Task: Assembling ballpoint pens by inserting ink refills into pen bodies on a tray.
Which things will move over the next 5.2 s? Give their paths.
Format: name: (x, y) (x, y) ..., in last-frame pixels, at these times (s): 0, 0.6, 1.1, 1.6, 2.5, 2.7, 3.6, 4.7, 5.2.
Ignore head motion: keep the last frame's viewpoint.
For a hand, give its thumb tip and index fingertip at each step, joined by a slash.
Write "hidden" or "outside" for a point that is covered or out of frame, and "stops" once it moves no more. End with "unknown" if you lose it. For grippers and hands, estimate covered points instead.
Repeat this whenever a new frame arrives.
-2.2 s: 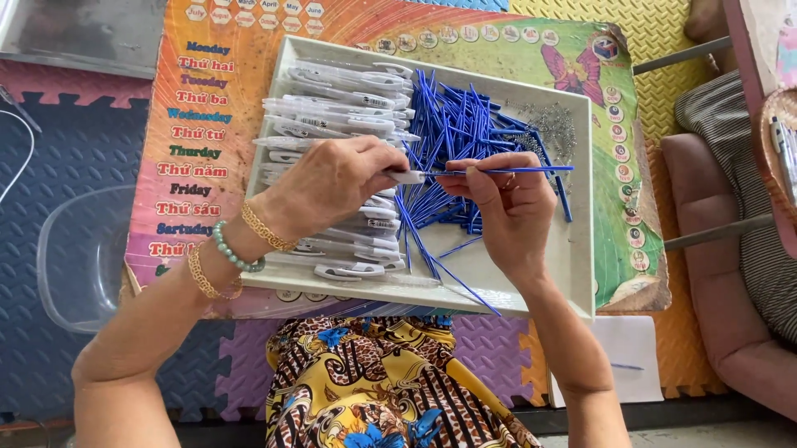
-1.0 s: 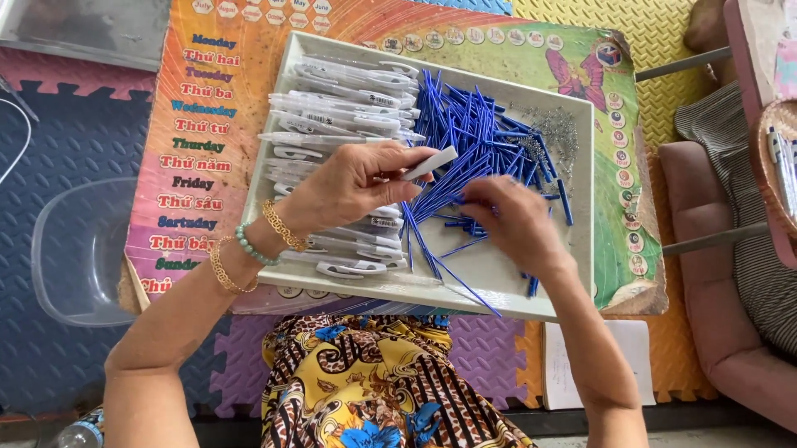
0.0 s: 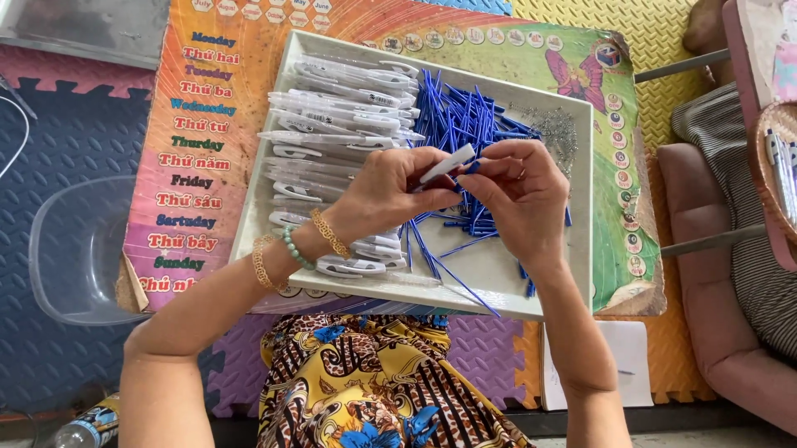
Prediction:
white pen barrel: (431, 173) (428, 170) (416, 185) (410, 186) (408, 191) (409, 188) (422, 183) (424, 193) (425, 191)
blue pen plunger: (473, 167) (512, 172) (503, 162) (497, 161) (479, 171) (481, 164) (473, 161) (488, 162) (485, 163)
left hand: (454, 203)/(462, 168) (451, 179)/(463, 153) (438, 191)/(457, 162) (427, 193)/(449, 156) (422, 204)/(447, 170) (423, 200)/(444, 176) (432, 194)/(454, 164) (423, 191)/(447, 180) (423, 184)/(448, 180)
right hand: (467, 179)/(485, 150) (525, 179)/(530, 180) (545, 159)/(552, 149) (534, 157)/(534, 141) (488, 169)/(492, 156) (491, 167)/(507, 148) (480, 184)/(467, 156) (504, 158)/(500, 146) (489, 154)/(488, 150)

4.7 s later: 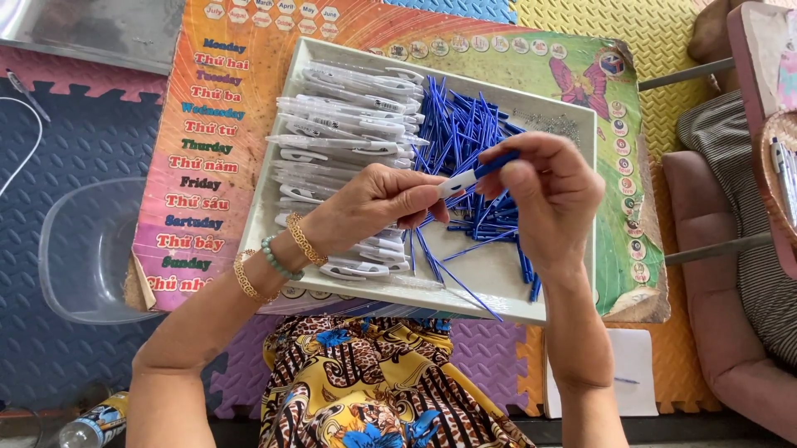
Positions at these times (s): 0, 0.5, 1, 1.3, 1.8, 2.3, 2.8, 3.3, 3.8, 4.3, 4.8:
white pen barrel: (430, 195) (430, 193) (429, 192) (422, 190) (392, 197) (364, 184) (77, 212) hidden hidden hidden hidden
blue pen plunger: (493, 164) (490, 165) (491, 164) (468, 167) (447, 156) hidden hidden hidden hidden hidden hidden
thin blue ink refill: (466, 291) (466, 291) (466, 291) (466, 291) (466, 291) (466, 291) (421, 210) (554, 150) (569, 146) (512, 200) (555, 182)
left hand: (428, 193)/(453, 182) (428, 186)/(453, 183) (426, 188)/(451, 181) (419, 183)/(445, 176) (402, 172)/(427, 184) (365, 179)/(386, 174) (93, 213)/(83, 198) (142, 240)/(131, 241) (42, 141)/(39, 135) (484, 196)/(490, 187) (455, 196)/(469, 189)
right hand: (510, 161)/(505, 148) (495, 157)/(494, 152) (494, 165)/(515, 147) (484, 192)/(470, 158) (462, 180)/(455, 145) (445, 188)/(442, 162) (441, 237)/(438, 211) (553, 174)/(557, 155) (566, 163)/(568, 158) (503, 202)/(503, 191) (542, 183)/(539, 177)

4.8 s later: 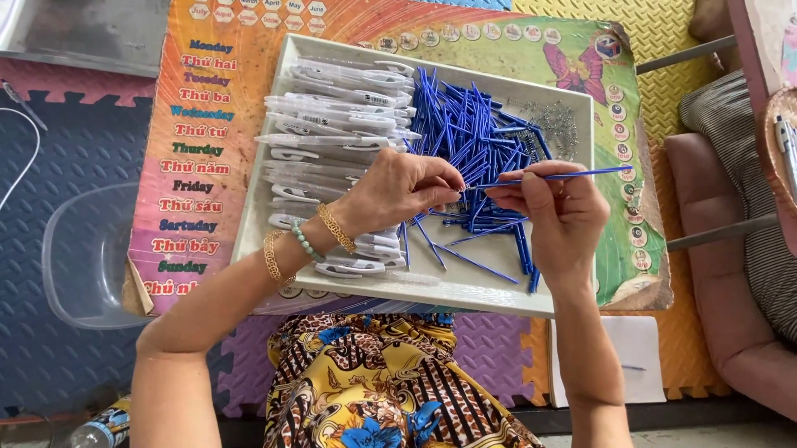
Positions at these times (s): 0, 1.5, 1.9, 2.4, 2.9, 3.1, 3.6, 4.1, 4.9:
white pen barrel: hidden (378, 163) (397, 174) (394, 156) (412, 168) (416, 181) (402, 168) (405, 185) (402, 191)
thin blue ink refill: (548, 177) (501, 151) (490, 147) hidden hidden hidden hidden hidden hidden
blue pen plunger: hidden hidden hidden hidden (478, 193) (470, 202) (460, 192) (493, 174) (479, 182)
left hand: (449, 193)/(463, 186) (387, 169)/(394, 152) (403, 177)/(423, 163) (396, 169)/(414, 150) (428, 190)/(438, 170) (439, 196)/(440, 190) (422, 187)/(423, 183) (414, 195)/(426, 168) (414, 202)/(426, 180)
right hand: (536, 178)/(532, 171) (474, 152)/(471, 145) (449, 166)/(446, 149) (510, 188)/(495, 177) (467, 199)/(462, 185) (445, 210)/(450, 190) (469, 206)/(471, 187) (516, 178)/(517, 164) (487, 190)/(491, 171)

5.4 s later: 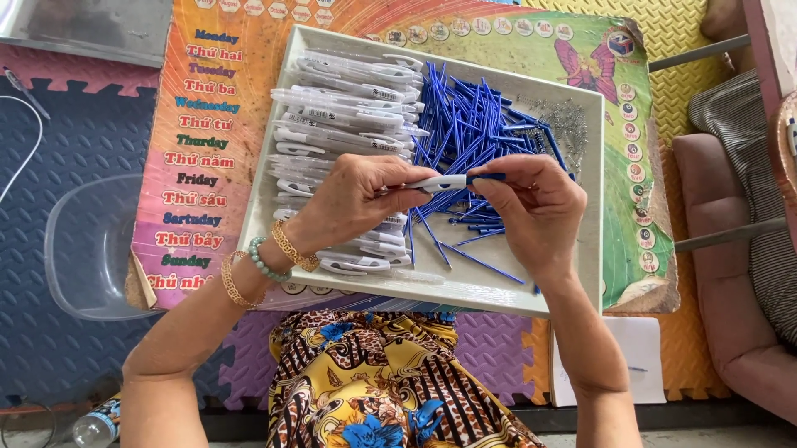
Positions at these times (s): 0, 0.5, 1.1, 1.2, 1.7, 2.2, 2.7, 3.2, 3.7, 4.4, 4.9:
white pen barrel: (413, 187) (405, 176) (296, 192) (333, 199) (340, 205) hidden hidden hidden hidden hidden hidden
blue pen plunger: (483, 178) (462, 163) (344, 168) (383, 179) (384, 190) hidden hidden hidden hidden hidden hidden
thin blue ink refill: (427, 229) (427, 229) hidden hidden hidden (431, 222) (531, 206) (568, 195) (575, 207) (519, 213) (536, 209)
left hand: (424, 196)/(436, 174) (409, 185)/(422, 163) (307, 215)/(317, 188) (341, 220)/(353, 189) (345, 221)/(356, 194) (18, 201)/(30, 196) (127, 224)/(109, 222) (405, 202)/(416, 200) (473, 207)/(477, 206) (470, 216)/(484, 196) (361, 153)/(368, 135)
right hand: (480, 184)/(490, 161) (473, 190)/(473, 146) (394, 216)/(402, 155) (385, 213)/(386, 155) (389, 209)/(378, 174) (434, 227)/(437, 206) (509, 215)/(507, 199) (551, 204)/(559, 196) (555, 212)/(563, 205) (512, 211)/(520, 208) (529, 209)/(540, 206)

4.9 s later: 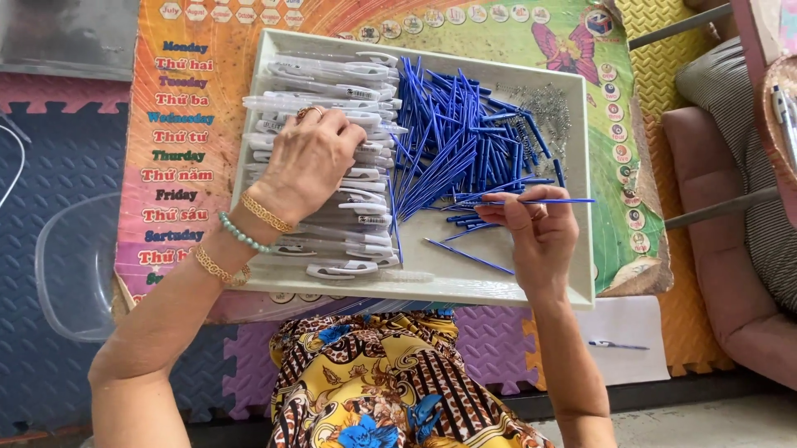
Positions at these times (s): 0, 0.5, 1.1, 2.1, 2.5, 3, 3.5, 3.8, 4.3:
white pen barrel: hidden (374, 162) (404, 178) (403, 183) (402, 183) (398, 184) (393, 187) (393, 185) (391, 180)
thin blue ink refill: (519, 202) (538, 178) (491, 167) hidden hidden hidden hidden hidden hidden
blue pen plunger: hidden hidden hidden (468, 191) (491, 170) (487, 172) (472, 162) (470, 161) (456, 156)
left hand: (345, 155)/(350, 137) (389, 167)/(392, 148) (423, 181)/(433, 166) (427, 199)/(433, 171) (423, 193)/(438, 160) (409, 186)/(435, 167) (405, 201)/(429, 162) (406, 200)/(428, 162) (402, 195)/(421, 158)
right hand: (514, 202)/(525, 198) (518, 176)/(529, 170) (455, 171)/(462, 161) (453, 196)/(448, 179) (499, 175)/(502, 162) (515, 166)/(493, 162) (489, 157)/(478, 147) (478, 158)/(470, 151) (455, 163)/(470, 131)

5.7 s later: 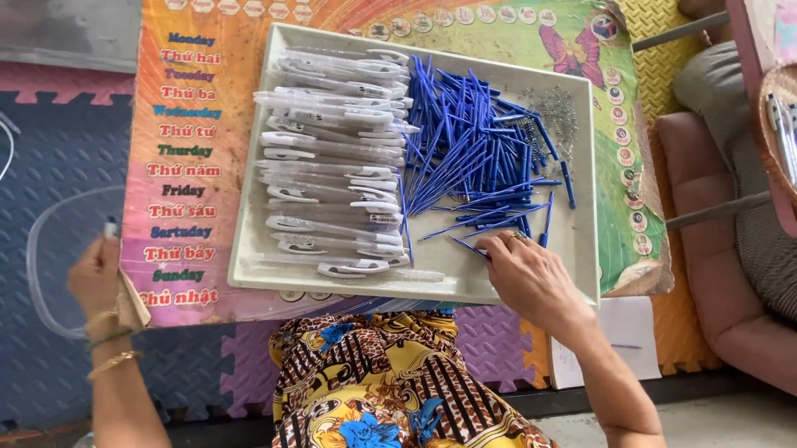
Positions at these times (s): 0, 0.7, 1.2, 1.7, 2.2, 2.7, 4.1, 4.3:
white pen barrel: (108, 243) (45, 223) (100, 229) (110, 229) hidden hidden hidden hidden
blue pen plunger: (111, 220) (42, 190) (101, 208) hidden hidden hidden hidden hidden
thin blue ink refill: (486, 254) (507, 244) (530, 252) (580, 176) (562, 151) (565, 140) (491, 197) (489, 198)
left hand: (113, 239)/(115, 239) (65, 214)/(44, 182) (116, 227)/(103, 204) (129, 241)/(117, 220) (115, 232)/(101, 214) (132, 131)/(115, 97) (435, 168)/(442, 159) (439, 178)/(446, 166)
right hand: (494, 258)/(484, 239) (503, 253)/(502, 234) (516, 252)/(516, 234) (578, 184)/(583, 172) (538, 149)/(544, 145) (548, 141)/(551, 140) (503, 205)/(483, 186) (505, 201)/(484, 187)

